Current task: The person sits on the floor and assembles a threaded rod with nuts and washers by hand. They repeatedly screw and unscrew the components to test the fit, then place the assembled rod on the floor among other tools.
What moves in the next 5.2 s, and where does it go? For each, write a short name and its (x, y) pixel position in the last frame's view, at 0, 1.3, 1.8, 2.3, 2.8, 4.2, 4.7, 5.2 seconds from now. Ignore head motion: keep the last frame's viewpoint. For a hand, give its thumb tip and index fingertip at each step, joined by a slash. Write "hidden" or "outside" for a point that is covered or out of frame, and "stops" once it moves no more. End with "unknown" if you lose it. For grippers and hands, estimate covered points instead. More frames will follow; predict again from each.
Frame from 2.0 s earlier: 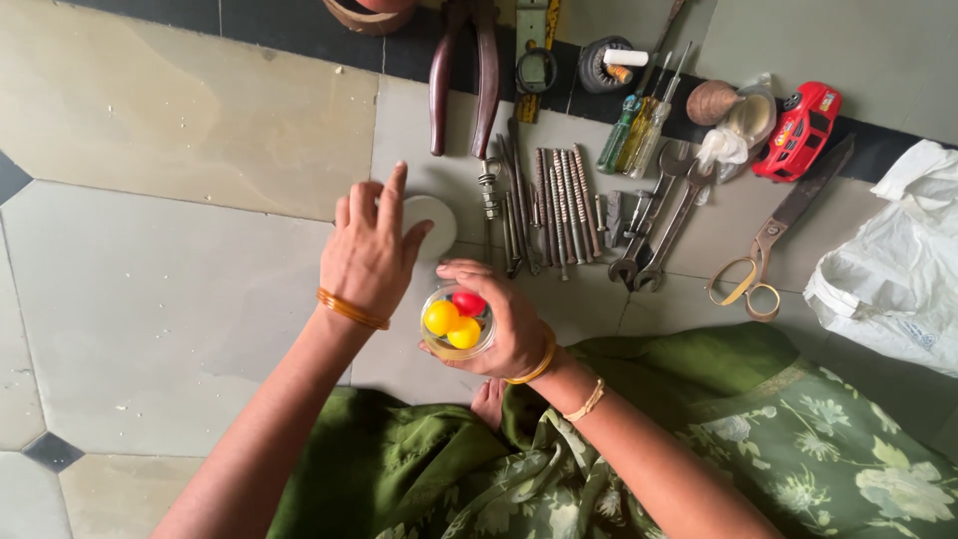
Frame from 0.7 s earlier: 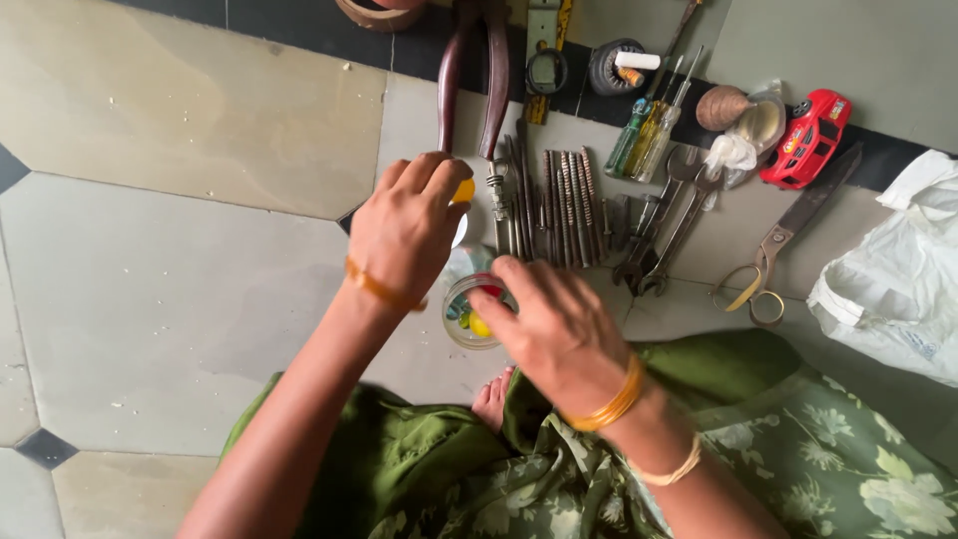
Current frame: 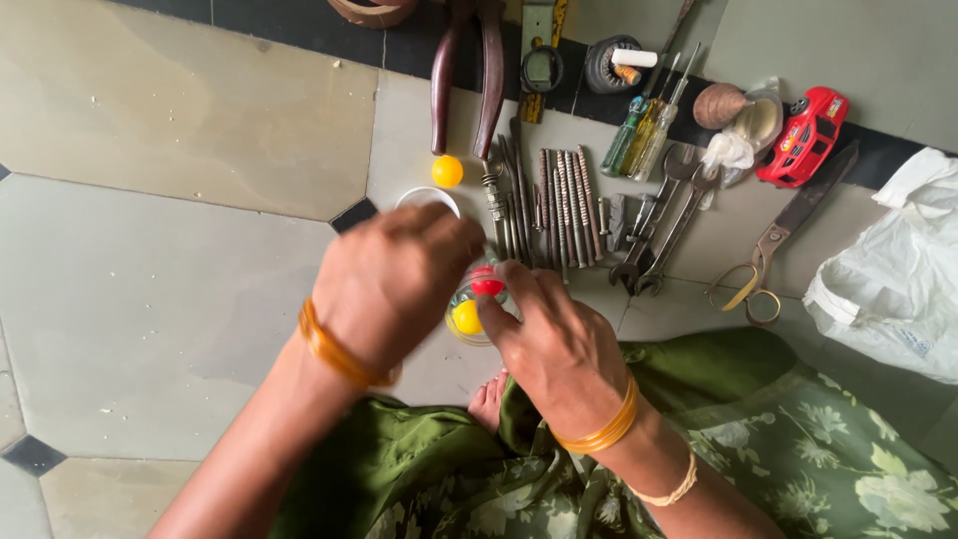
clear plastic jar: (477, 304) (492, 296) (492, 296) (492, 296) (492, 296) (495, 298) (495, 302) (486, 341)
small yellow ball: (467, 316) (465, 219) (476, 213) stops
small red ball: (486, 281) (556, 236) (537, 171) (586, 84) stops
large orange-red ball: hidden hidden hidden (405, 13) (528, 53) (601, 17) stops
round brown bowl: (373, 9) (373, 9) (373, 9) (375, 34) (430, 145) (431, 151) (431, 151) (469, 259)
bundle of wooden sticks: hidden hidden hidden outside (406, 89) hidden (410, 31) (410, 31)
glass marbles: (461, 296) (461, 296) (461, 296) (461, 296) (461, 296) (491, 298) (491, 302) (480, 333)
left hand: (461, 254)/(463, 246) (463, 237)/(470, 189) (442, 193)/(445, 151) (394, 74)/(364, 28) (432, 234)/(427, 188) unknown
right hand: (514, 322)/(495, 288) (550, 253)/(558, 218) (554, 220)/(557, 164) (443, 122)/outside (506, 94)/(556, 10) (466, 326)/(483, 252) (466, 329)/(487, 258) (464, 386)/(490, 291)

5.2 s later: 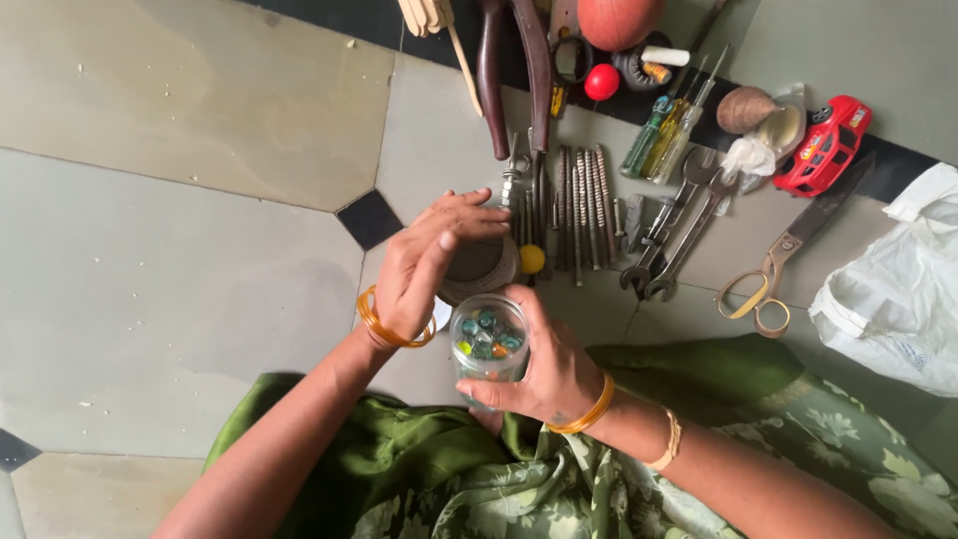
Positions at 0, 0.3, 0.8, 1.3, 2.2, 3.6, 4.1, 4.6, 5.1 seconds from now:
clear plastic jar: (489, 341) (486, 369) (490, 367) (499, 367) (583, 358) (525, 361) stops
glass marbles: (486, 334) (486, 395) (478, 260) (484, 250) stops
left hand: (445, 234)/(491, 226) (451, 262)/(497, 242) (426, 245)/(484, 224) (431, 247)/(494, 224) outside/(545, 524) (528, 431)/(508, 387) (355, 391)/(356, 383) (396, 200)/(385, 194) (441, 204)/(434, 197)
right hand: (467, 387)/(494, 291) (464, 379)/(503, 278) (478, 346)/(488, 266) (497, 335)/(497, 269) (574, 388)/(590, 332) (517, 230)/(501, 216) (545, 340)/(556, 309) (628, 186)/(629, 165) (550, 223)/(549, 212)

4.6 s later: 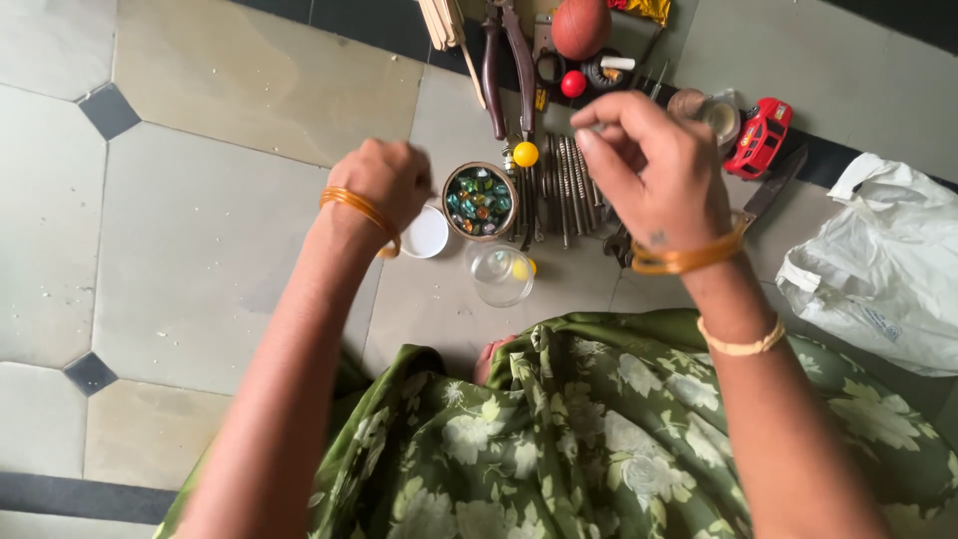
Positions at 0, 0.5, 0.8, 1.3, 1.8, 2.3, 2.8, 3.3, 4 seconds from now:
left hand: (424, 194)/(416, 190) (459, 192)/(454, 186) (481, 210)/(472, 192) (454, 199)/(442, 188) (502, 297)/(504, 267) (478, 238)/(480, 220) (484, 245)/(478, 220) (493, 239)/(481, 218) (512, 278)/(507, 259)
right hand: (586, 139)/(587, 126) (546, 204)/(545, 194) (513, 234)/(517, 215) (507, 235)/(504, 212) (510, 243)/(505, 223) (551, 236)/(543, 224) (550, 296)/(532, 292) (518, 230)/(504, 208) (521, 238)/(517, 220)

